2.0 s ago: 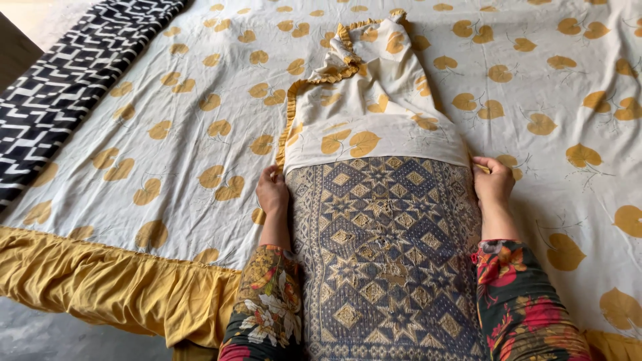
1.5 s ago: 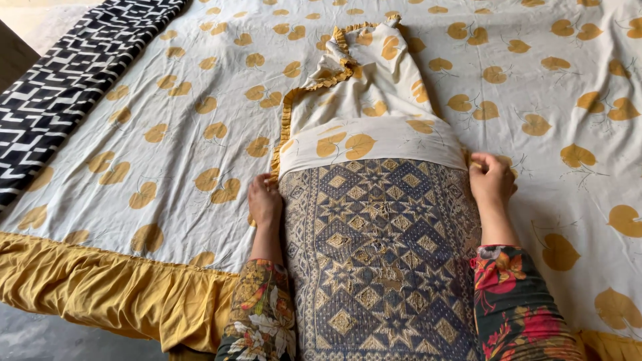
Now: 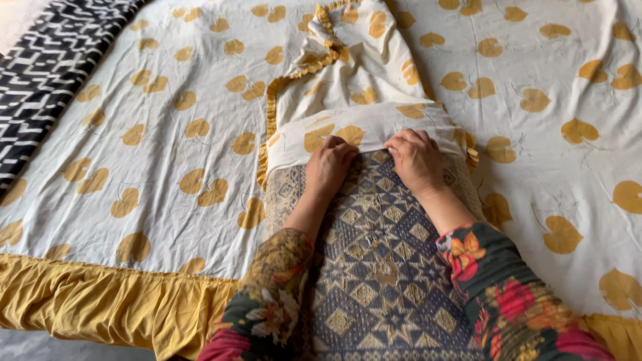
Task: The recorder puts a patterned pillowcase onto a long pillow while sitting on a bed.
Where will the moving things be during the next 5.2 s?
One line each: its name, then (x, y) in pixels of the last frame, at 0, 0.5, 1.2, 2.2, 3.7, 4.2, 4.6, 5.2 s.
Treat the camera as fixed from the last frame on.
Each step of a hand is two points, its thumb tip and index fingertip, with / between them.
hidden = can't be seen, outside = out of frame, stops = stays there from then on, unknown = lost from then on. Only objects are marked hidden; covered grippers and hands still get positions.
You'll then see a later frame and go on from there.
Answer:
white pillowcase with yellow leaves and ruffle: (356, 92) (360, 95) (361, 91) (366, 92) (359, 105) (349, 103) stops
left hand: (354, 152)/(355, 150) (352, 156)/(352, 155) (343, 155)/(344, 154) (354, 165)/(355, 160) (325, 169)/(326, 162) (306, 169)/(307, 162) (301, 174)/(304, 171) (282, 175)/(274, 167)
right hand: (390, 148)/(388, 145) (388, 150)/(388, 150) (437, 146)/(431, 144) (405, 152)/(404, 152) (370, 161)/(375, 160) (346, 163)/(344, 160) (346, 165)/(347, 164) (311, 173)/(311, 170)

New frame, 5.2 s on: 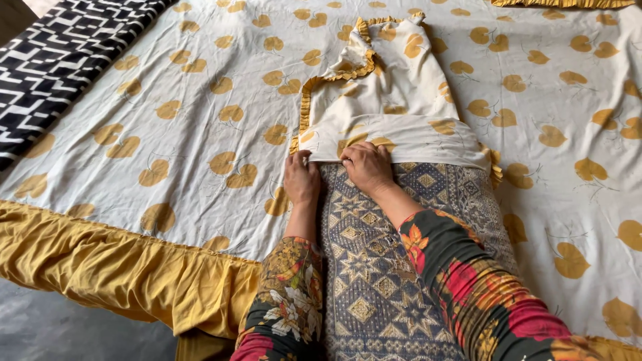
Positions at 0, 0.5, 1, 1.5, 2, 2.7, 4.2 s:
white pillowcase with yellow leaves and ruffle: (386, 102) (387, 106) (385, 102) (390, 102) (380, 98) (396, 98) (408, 91)
left hand: (314, 159)/(307, 152) (310, 169)/(307, 164) (347, 160)/(348, 159) (347, 160)/(347, 161) (385, 152)/(391, 149) (391, 151)/(393, 151) (382, 152)/(384, 146)
right hand: (343, 161)/(343, 159) (359, 167)/(357, 162) (400, 161)/(398, 153) (400, 162)/(398, 157) (422, 155)/(418, 147) (432, 155)/(427, 153) (437, 152)/(437, 146)

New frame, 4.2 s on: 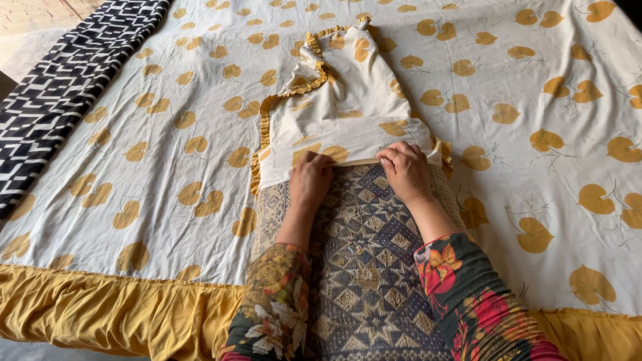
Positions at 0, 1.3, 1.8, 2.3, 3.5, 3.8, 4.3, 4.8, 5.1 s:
white pillowcase with yellow leaves and ruffle: (343, 105) (332, 110) (331, 111) (337, 108) (339, 110) (336, 110) (333, 111) (329, 111) (322, 110)
left hand: (331, 167)/(334, 161) (277, 180)/(277, 177) (272, 180)/(272, 179) (262, 180)/(263, 180) (253, 199)/(249, 198) (253, 189)/(248, 182) (287, 180)/(284, 178) (289, 178)/(288, 174) (328, 167)/(327, 164)
right hand: (382, 159)/(381, 153) (414, 162)/(410, 160) (415, 162)/(411, 161) (428, 163)/(426, 159) (443, 168)/(445, 161) (431, 164)/(435, 151) (411, 165)/(411, 162) stops

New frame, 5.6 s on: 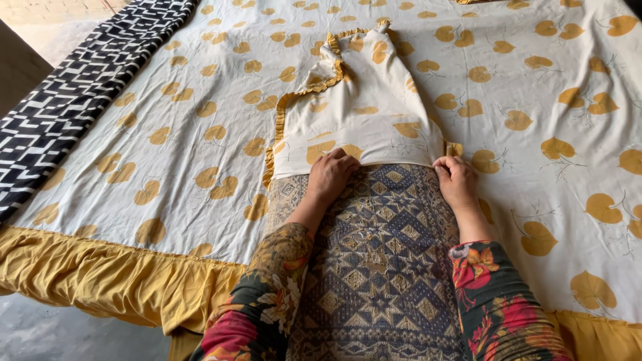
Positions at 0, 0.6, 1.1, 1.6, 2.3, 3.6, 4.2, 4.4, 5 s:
long blue and beige patterned pillow: (373, 253) (373, 253) (373, 253) (373, 253) (373, 253) (369, 247) (325, 239) (239, 219) (417, 258)
white pillowcase with yellow leaves and ruffle: (356, 108) (359, 106) (347, 110) (346, 109) (351, 106) (355, 108) (332, 83) (337, 75) (344, 110)
left hand: (356, 165)/(356, 165) (307, 170)/(304, 170) (298, 176)/(294, 175) (283, 179)/(282, 172) (281, 177)/(277, 178) (272, 193)/(271, 204) (237, 112)/(263, 114) (223, 6)/(249, 20) (283, 169)/(271, 157)
right hand: (437, 165)/(438, 163) (431, 163)/(430, 160) (426, 164)/(428, 164) (442, 170)/(439, 163) (447, 169)/(451, 168) (461, 187)/(473, 182) (431, 183)/(438, 161) (357, 187)/(355, 184) (568, 175)/(523, 179)

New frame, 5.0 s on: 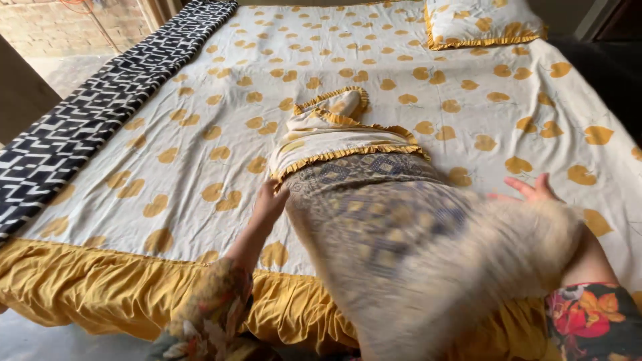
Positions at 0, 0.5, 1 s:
long blue and beige patterned pillow: (411, 246) (395, 246) (356, 258)
white pillowcase with yellow leaves and ruffle: (343, 132) (337, 134) (329, 142)
left hand: (290, 189)/(278, 179) (282, 180)/(279, 188) (306, 210)/(282, 193)
right hand: (525, 179)/(493, 187) (488, 234)/(476, 211) (390, 208)/(386, 187)

